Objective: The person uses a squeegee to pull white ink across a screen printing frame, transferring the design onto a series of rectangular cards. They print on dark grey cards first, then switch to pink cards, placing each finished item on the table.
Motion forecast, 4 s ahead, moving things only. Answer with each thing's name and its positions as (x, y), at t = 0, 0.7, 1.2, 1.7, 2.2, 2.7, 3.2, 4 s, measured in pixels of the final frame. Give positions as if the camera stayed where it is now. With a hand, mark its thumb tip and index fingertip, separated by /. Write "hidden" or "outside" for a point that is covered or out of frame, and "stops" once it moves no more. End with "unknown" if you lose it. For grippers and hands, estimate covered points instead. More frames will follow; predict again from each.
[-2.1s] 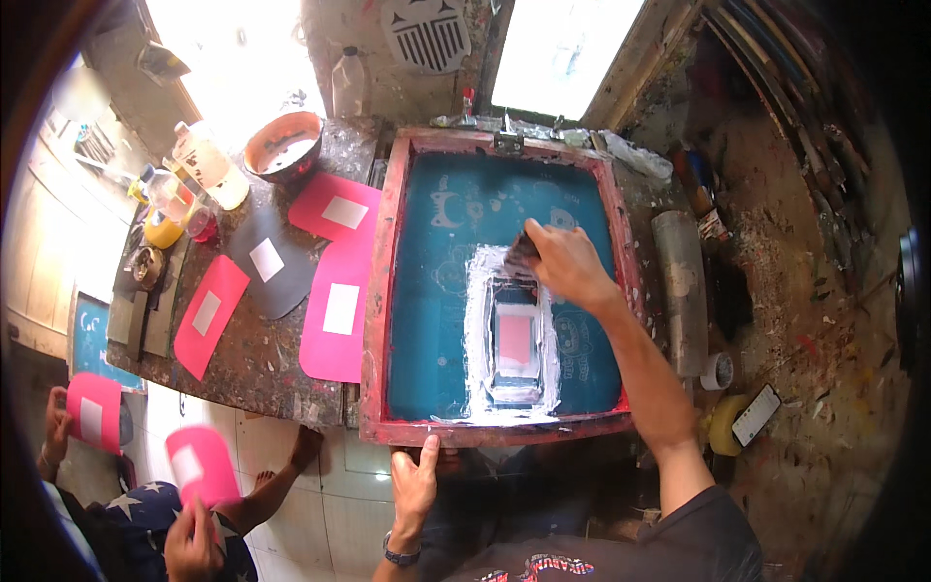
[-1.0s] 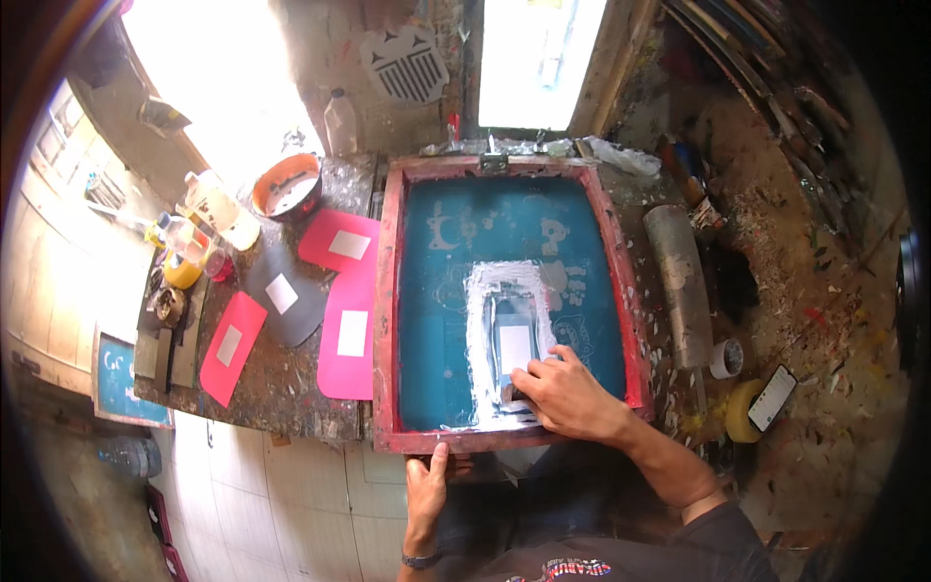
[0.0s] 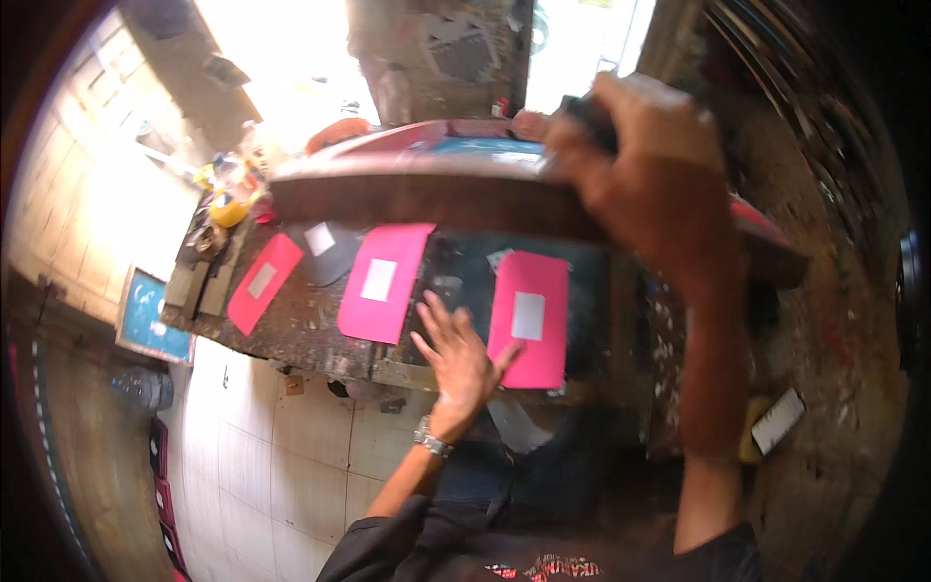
small dark squeegee: (586, 124) hidden hidden hidden (505, 275) (531, 279) (538, 260) (591, 130)
red screen printing frame with blue mesh: (502, 167) (552, 57) (561, 63) (567, 79) (589, 247) (531, 273) (535, 274) (516, 181)
pink card: (528, 317) (503, 330) (300, 314) (144, 324) stops
left hand: (514, 341)/(462, 317) (499, 391)/(475, 377) (284, 345)/(258, 325) (520, 391)/(524, 346) (414, 342)/(410, 321) (440, 398)/(424, 384) (447, 404)/(441, 403) (515, 343)/(460, 303)
right hand: (545, 123)/(601, 122) outside outside outside (510, 285)/(536, 259) (541, 279)/(535, 271) (547, 279)/(544, 274) (540, 139)/(603, 139)

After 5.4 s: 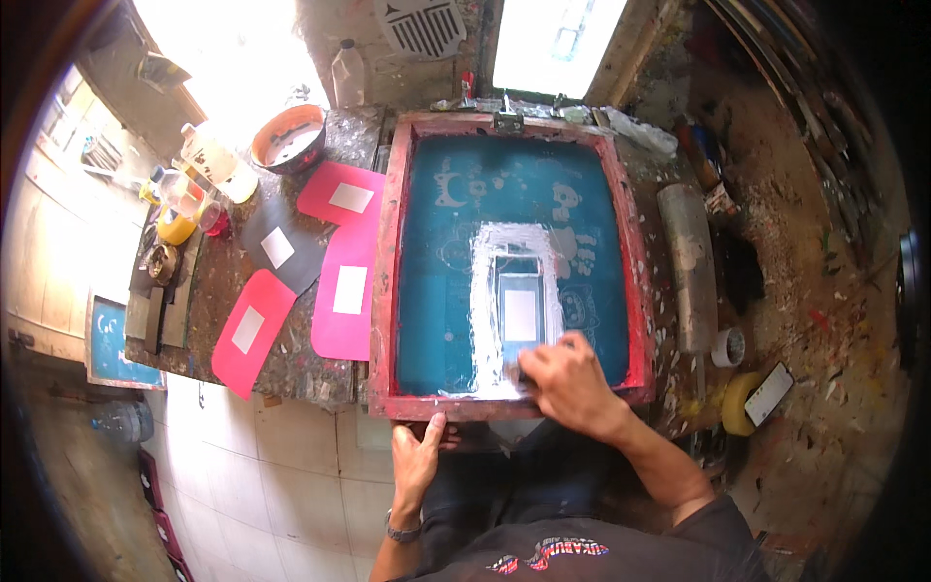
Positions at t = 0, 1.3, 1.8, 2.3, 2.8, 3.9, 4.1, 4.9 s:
small dark squeegee: (518, 374) hidden hidden hidden (527, 356) (529, 372) (603, 290) hidden
red screen printing frame with blue mesh: (509, 262) (528, 69) (544, 65) (564, 60) (518, 261) (522, 261) (556, 224) (561, 80)
pink card: hidden (414, 349) (263, 312) (252, 329) (252, 329) (252, 329) hidden hidden
pink card: hidden (524, 313) (524, 313) (524, 313) (524, 313) (524, 313) (524, 313) (279, 338)
left hand: (438, 410)/(436, 417) (376, 400)/(361, 395) (206, 319)/(184, 313) (526, 386)/(524, 333) (448, 403)/(453, 411) (441, 412)/(425, 399) (471, 365)/(404, 333) (252, 369)/(217, 365)
right hand: (536, 368)/(524, 353) (662, 1)/outside unknown

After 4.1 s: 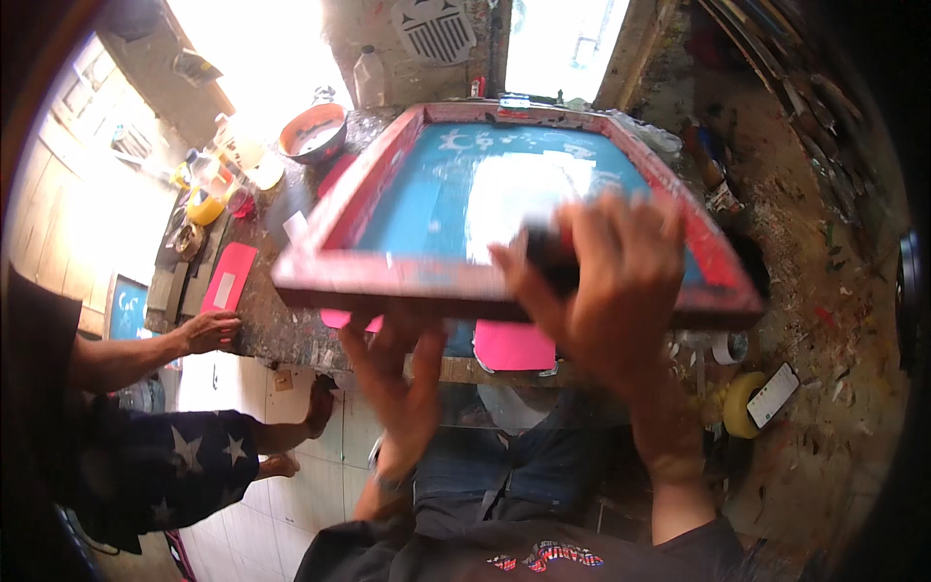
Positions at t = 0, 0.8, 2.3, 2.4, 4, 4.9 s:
small dark squeegee: (545, 250) hidden (506, 356) (509, 354) hidden (514, 304)
red screen printing frame with blue mesh: (512, 201) (502, 77) (507, 254) (510, 246) hidden (494, 246)
pink card: (515, 345) (285, 320) (277, 329) stops
left hand: (445, 335)/(388, 305) (259, 346)/(227, 341) (412, 387)/(404, 383) (400, 389)/(378, 369) (504, 379)/(505, 330) (426, 385)/(431, 397)
right hand: (501, 250)/(568, 234) outside (503, 369)/(517, 340) (491, 367)/(526, 338) unknown

